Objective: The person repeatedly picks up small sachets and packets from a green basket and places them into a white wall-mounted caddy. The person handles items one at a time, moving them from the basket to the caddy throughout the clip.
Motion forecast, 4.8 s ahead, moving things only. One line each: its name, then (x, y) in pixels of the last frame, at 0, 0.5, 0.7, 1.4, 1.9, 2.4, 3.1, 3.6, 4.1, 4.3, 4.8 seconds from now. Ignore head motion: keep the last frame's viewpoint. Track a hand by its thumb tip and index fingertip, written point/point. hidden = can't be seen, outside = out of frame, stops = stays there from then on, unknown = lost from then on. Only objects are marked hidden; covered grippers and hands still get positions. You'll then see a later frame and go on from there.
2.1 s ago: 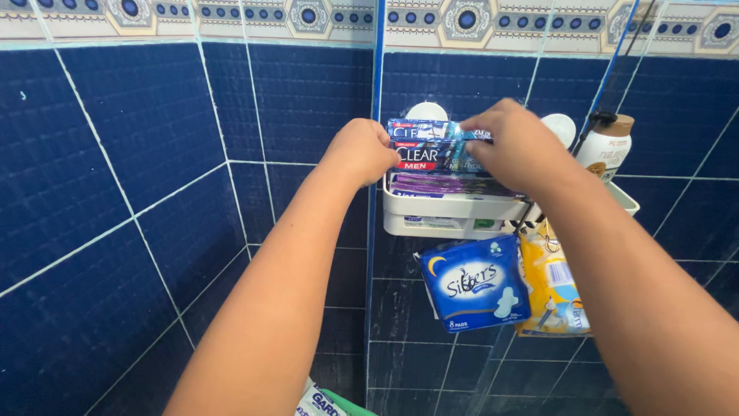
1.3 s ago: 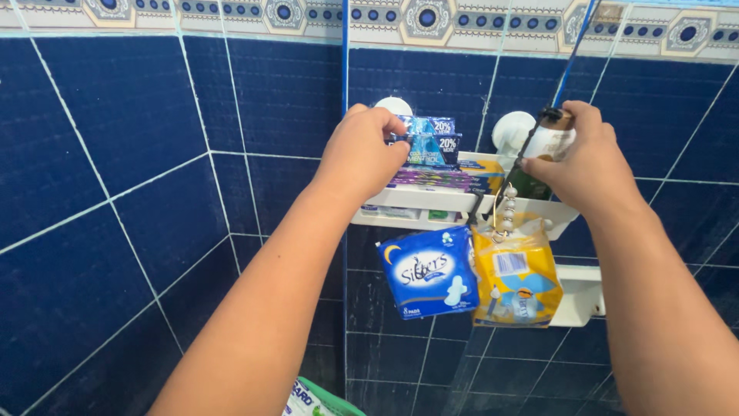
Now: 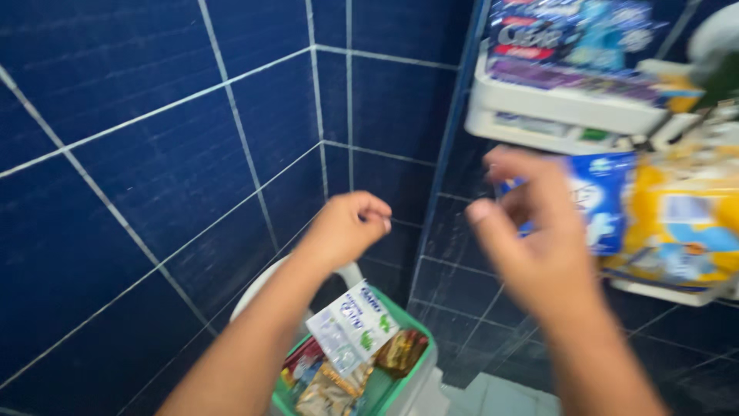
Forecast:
gold Keratin sachet: (401, 351) (380, 351) (392, 347) (383, 346) (401, 303) (738, 169) outside outside outside outside outside
left hand: (386, 227)/(386, 215) (361, 331)/(361, 327) (354, 338)/(354, 336) (350, 343)/(352, 339) (406, 277)/(410, 262) outside outside outside outside outside outside
right hand: (481, 212)/(498, 166) (384, 336)/(383, 333) (380, 360)/(386, 354) (378, 345)/(381, 338) (429, 298)/(422, 296) outside outside outside outside outside outside

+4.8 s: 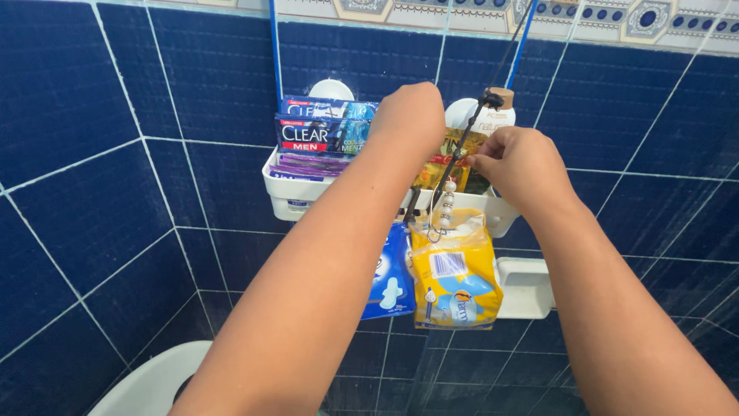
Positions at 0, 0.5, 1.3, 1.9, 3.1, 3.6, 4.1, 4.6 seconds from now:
gold Keratin sachet: (448, 162) (430, 161) stops
gold Keratin sachet: hidden hidden outside outside (227, 325) (477, 158) (506, 139) (511, 139)
left hand: (424, 123)/(427, 118) (421, 113)/(424, 95) (245, 338)/(247, 329) outside (214, 290)/(214, 277) (396, 123)/(397, 107) (421, 126)/(432, 122) (418, 112)/(428, 108)
right hand: (471, 163)/(484, 162) (480, 157)/(487, 151) (250, 361)/(252, 355) outside (252, 335)/(252, 321) (506, 162)/(505, 141) (522, 135)/(520, 122) (529, 135)/(522, 128)

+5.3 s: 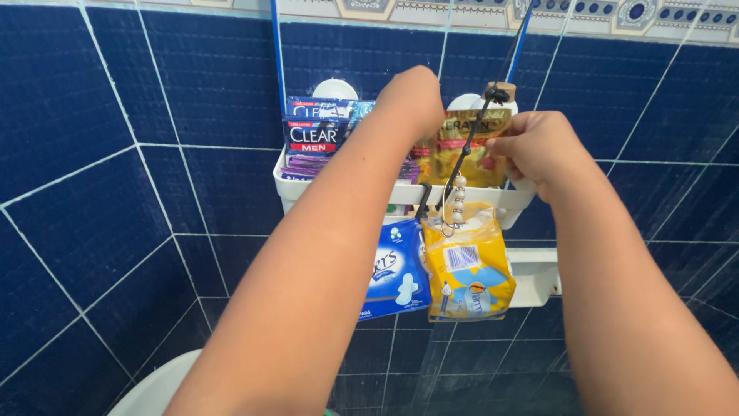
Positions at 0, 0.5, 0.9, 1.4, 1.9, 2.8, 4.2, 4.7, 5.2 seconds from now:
gold Keratin sachet: (471, 148) (454, 156) (455, 158) stops
gold Keratin sachet: hidden hidden hidden hidden outside outside outside (295, 332) (531, 150)
left hand: (427, 113)/(429, 104) (427, 131)/(428, 119) (424, 126)/(430, 109) (370, 142)/(368, 123) (257, 264)/(257, 257) outside (261, 404)/(263, 410) (263, 319)/(264, 322) (423, 160)/(441, 150)
right hand: (487, 144)/(485, 142) (474, 151)/(490, 145) (473, 156)/(502, 138) (479, 140)/(505, 133) (264, 273)/(269, 255) outside outside/(267, 414) (302, 335)/(294, 325) (547, 164)/(544, 153)

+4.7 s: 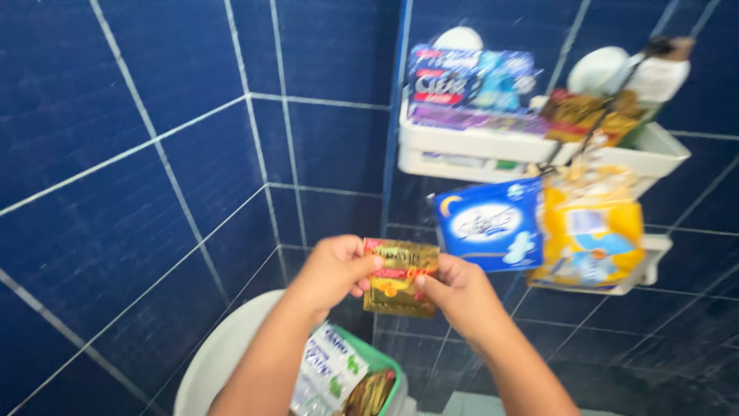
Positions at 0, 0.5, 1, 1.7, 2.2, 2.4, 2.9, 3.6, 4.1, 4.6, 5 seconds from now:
gold Keratin sachet: (401, 277) (708, 103) (716, 86) (652, 93) (588, 115) (590, 117) (588, 110) stops
gold Keratin sachet: hidden hidden hidden hidden hidden hidden hidden (354, 393) (367, 396) (372, 393) (362, 393)
left hand: (382, 259)/(381, 263) (593, 106)/(612, 96) (579, 117)/(575, 120) (582, 100)/(575, 103) (572, 107)/(570, 98) (576, 109)/(575, 100) (580, 92)/(579, 93) (368, 280)/(370, 278) (363, 385)/(361, 386) (364, 407)/(358, 393) (350, 384)/(346, 378)
right hand: (416, 278)/(407, 269) outside outside (693, 99)/(687, 100) (627, 128)/(632, 128) (626, 130)/(643, 125) (672, 100)/(716, 74) (361, 285)/(362, 272) (372, 376)/(369, 377) (381, 396)/(378, 387) (357, 405)/(362, 382)

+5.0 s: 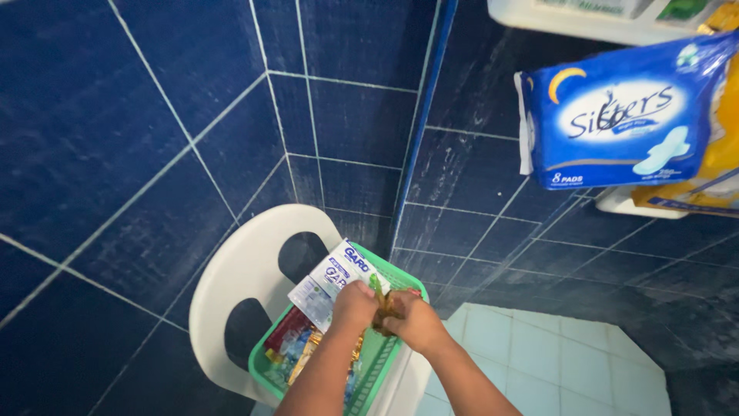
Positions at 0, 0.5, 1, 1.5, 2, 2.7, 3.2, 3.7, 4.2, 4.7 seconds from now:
gold Keratin sachet: (389, 310) (403, 263) outside hidden hidden outside outside stops
gold Keratin sachet: hidden hidden hidden hidden hidden hidden hidden (408, 321) (408, 321) (408, 304)
left hand: (375, 300)/(370, 294) (397, 222)/(386, 200) outside outside outside outside outside outside (408, 229)/(409, 230) (408, 308)/(401, 305)
right hand: (386, 323)/(390, 300) (413, 255)/(414, 254) (709, 104)/(680, 99) unknown

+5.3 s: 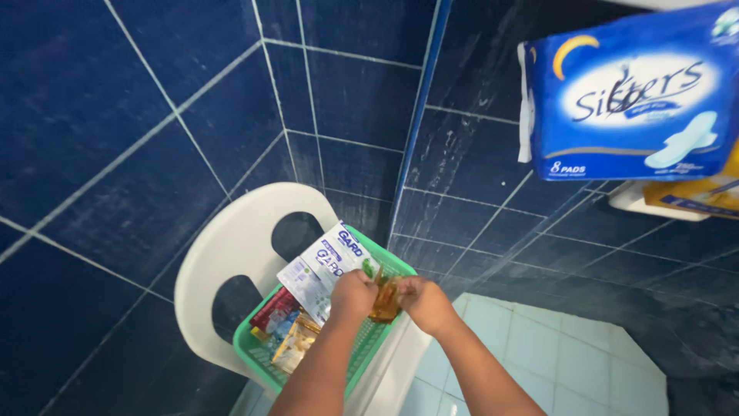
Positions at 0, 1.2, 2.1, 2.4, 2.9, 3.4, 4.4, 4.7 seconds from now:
gold Keratin sachet: (387, 299) hidden outside outside outside outside outside outside
right hand: (401, 298)/(397, 290) outside outside outside outside outside unknown

